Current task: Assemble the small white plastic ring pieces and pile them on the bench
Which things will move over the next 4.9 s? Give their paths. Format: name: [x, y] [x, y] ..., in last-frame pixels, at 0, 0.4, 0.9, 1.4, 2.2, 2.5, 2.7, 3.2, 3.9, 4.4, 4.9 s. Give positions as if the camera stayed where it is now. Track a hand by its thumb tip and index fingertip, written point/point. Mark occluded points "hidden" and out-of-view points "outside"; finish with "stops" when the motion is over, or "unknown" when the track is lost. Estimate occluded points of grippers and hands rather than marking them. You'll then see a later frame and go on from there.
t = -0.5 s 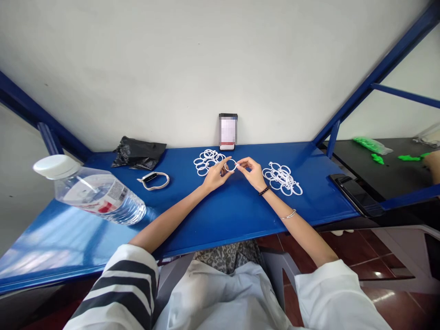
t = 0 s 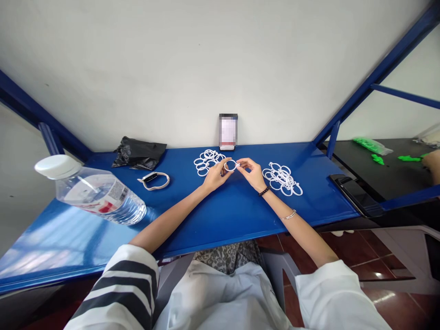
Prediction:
right hand: [236, 166]/[236, 163] [234, 169]/[232, 165] [230, 175]/[225, 166] [236, 166]/[234, 161] [235, 167]/[231, 163] [233, 169]/[227, 166] [232, 169]/[229, 163] [236, 166]/[234, 163] [236, 166]/[235, 166] [236, 166]/[236, 168] [237, 165]/[235, 162]

